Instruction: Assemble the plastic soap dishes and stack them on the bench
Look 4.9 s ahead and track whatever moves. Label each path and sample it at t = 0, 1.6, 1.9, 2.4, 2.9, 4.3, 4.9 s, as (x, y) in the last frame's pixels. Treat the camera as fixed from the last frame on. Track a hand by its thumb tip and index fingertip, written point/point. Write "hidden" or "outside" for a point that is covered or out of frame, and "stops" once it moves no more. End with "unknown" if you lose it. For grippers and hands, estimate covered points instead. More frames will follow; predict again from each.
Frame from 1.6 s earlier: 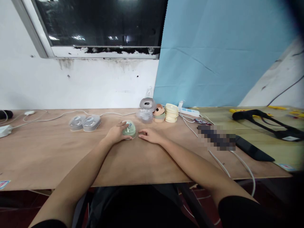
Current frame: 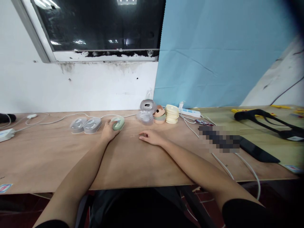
green soap dish with clear lid: (117, 124) (77, 119) stops
cream soap dish base: (172, 108) (172, 108) (172, 108) (172, 108) (172, 109) (135, 132) (131, 134)
left hand: (120, 131)/(117, 122) (82, 123)/(62, 124) (84, 120)/(64, 117) (123, 132)/(123, 128) (125, 134)/(124, 130) (128, 139)/(126, 120) (126, 130)/(126, 129)
right hand: (140, 138)/(139, 135) (140, 138)/(139, 135) (140, 138)/(139, 134) (140, 136)/(139, 134) (172, 113)/(174, 109) (145, 130)/(143, 128) (138, 132)/(137, 127)

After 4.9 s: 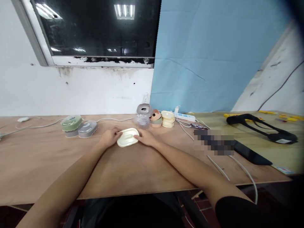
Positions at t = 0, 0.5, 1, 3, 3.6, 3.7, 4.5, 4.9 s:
cream soap dish base: (128, 137) (129, 141) (129, 142) (128, 147) stops
gray slotted soap dish tray: (144, 108) (144, 108) (144, 108) (128, 138) (128, 139) stops
left hand: (122, 133)/(123, 133) (124, 136)/(125, 137) (124, 136)/(125, 138) (123, 135)/(120, 137) (121, 134)/(118, 140) (121, 133)/(117, 140) (122, 134)/(119, 140) (122, 134)/(121, 138)
right hand: (135, 136)/(133, 131) (146, 123)/(148, 115) (154, 112)/(152, 109) (135, 131)/(135, 131) (134, 132)/(138, 138) (134, 132)/(139, 138) (134, 134)/(135, 137) (135, 132)/(137, 132)

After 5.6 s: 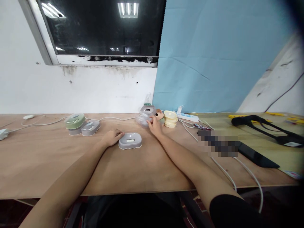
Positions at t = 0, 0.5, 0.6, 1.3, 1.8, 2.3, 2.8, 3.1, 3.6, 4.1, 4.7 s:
gray slotted soap dish tray: (130, 141) (130, 141) (130, 141) (130, 141) (130, 141) (131, 137) (96, 118) (92, 121) (89, 123) stops
clear plastic soap dish lid: (143, 118) (130, 127) (130, 132) (131, 137) (131, 137) (131, 133) (97, 115) (92, 119) (89, 119) stops
cream soap dish base: (171, 114) (171, 114) (171, 114) (171, 114) (171, 114) (171, 114) (171, 114) (171, 114) (171, 114) (169, 115) (173, 106)
left hand: (124, 133)/(123, 136) (124, 132)/(118, 117) (123, 131)/(120, 119) (125, 133)/(126, 136) (125, 131)/(124, 135) (128, 144)/(128, 126) (101, 123)/(88, 113) (97, 123)/(84, 118) (98, 121)/(91, 114) (123, 137)/(123, 133) (122, 137)/(122, 131)
right hand: (148, 121)/(150, 117) (140, 129)/(141, 124) (138, 130)/(138, 126) (137, 131)/(142, 137) (137, 131)/(142, 138) (139, 127)/(143, 135) (137, 133)/(141, 136) (137, 134)/(140, 136) (148, 124)/(147, 123) (170, 120)/(172, 116) (170, 117)/(174, 116)

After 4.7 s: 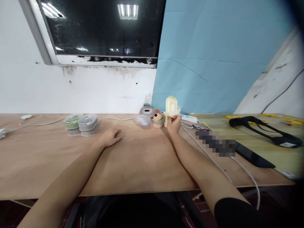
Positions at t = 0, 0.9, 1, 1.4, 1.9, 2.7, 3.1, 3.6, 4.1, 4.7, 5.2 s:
cream soap dish base: (171, 106) (129, 132) (129, 132) (129, 132) (128, 135) (127, 138) (128, 138) (130, 140) (129, 139) (130, 145) (130, 145)
gray slotted soap dish tray: (147, 110) (147, 110) (147, 110) (147, 110) (147, 110) (147, 110) (146, 110) (147, 109) (142, 105) (130, 128) (129, 138)
left hand: (122, 138)/(121, 131) (123, 132)/(122, 128) (124, 133)/(122, 131) (123, 134)/(121, 132) (122, 135)/(123, 132) (120, 136)/(123, 132) (120, 136)/(122, 132) (125, 138)/(126, 133) (124, 135)/(123, 127) (123, 131)/(121, 122) (123, 132)/(121, 138)
right hand: (168, 118)/(172, 117) (140, 130)/(142, 133) (140, 130)/(141, 134) (139, 130)/(141, 134) (143, 127)/(142, 127) (148, 115)/(147, 112) (150, 114)/(149, 115) (152, 114)/(151, 114) (148, 116)/(148, 114) (141, 130)/(140, 122) (136, 132)/(138, 136)

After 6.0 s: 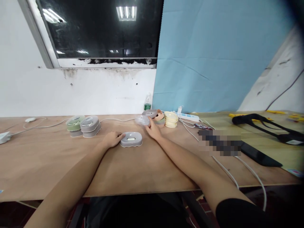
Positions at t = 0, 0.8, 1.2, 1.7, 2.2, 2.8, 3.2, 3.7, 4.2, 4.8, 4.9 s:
clear plastic soap dish lid: (143, 120) (144, 120) (145, 119) (144, 120) (146, 117) (131, 130) (131, 131) (131, 133) (131, 134) stops
left hand: (125, 134)/(124, 139) (119, 131)/(118, 123) (119, 131)/(119, 128) (127, 133)/(128, 134) (127, 133)/(128, 135) (126, 134)/(122, 122) (126, 132)/(123, 122) (127, 131)/(124, 126) (126, 132)/(124, 129) (125, 132)/(124, 133) (125, 131)/(123, 134)
right hand: (146, 126)/(148, 117) (147, 125)/(149, 121) (147, 125)/(151, 121) (145, 125)/(149, 122) (147, 124)/(149, 121) (139, 135)/(139, 131) (140, 131)/(144, 135) (140, 132)/(146, 138) (140, 131)/(146, 138) (138, 134)/(144, 138) (137, 136)/(143, 138)

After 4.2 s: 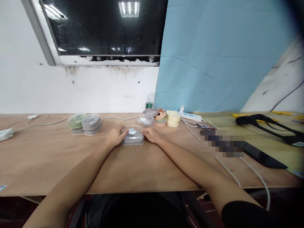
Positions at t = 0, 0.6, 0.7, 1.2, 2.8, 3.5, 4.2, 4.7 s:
gray slotted soap dish tray: (133, 139) (132, 137) (132, 137) (130, 137) hidden hidden (78, 116) (78, 116)
clear plastic soap dish lid: (133, 132) (132, 133) (131, 133) (130, 132) hidden hidden (78, 112) (78, 112)
left hand: (128, 130)/(125, 127) (127, 130)/(125, 132) (126, 129)/(125, 132) (123, 127)/(121, 134) unknown
right hand: (141, 130)/(147, 137) (139, 133)/(145, 137) (138, 134)/(144, 137) (138, 134)/(138, 128) (139, 135)/(138, 125) (139, 135)/(138, 126) (143, 129)/(141, 124) (153, 119)/(153, 115)

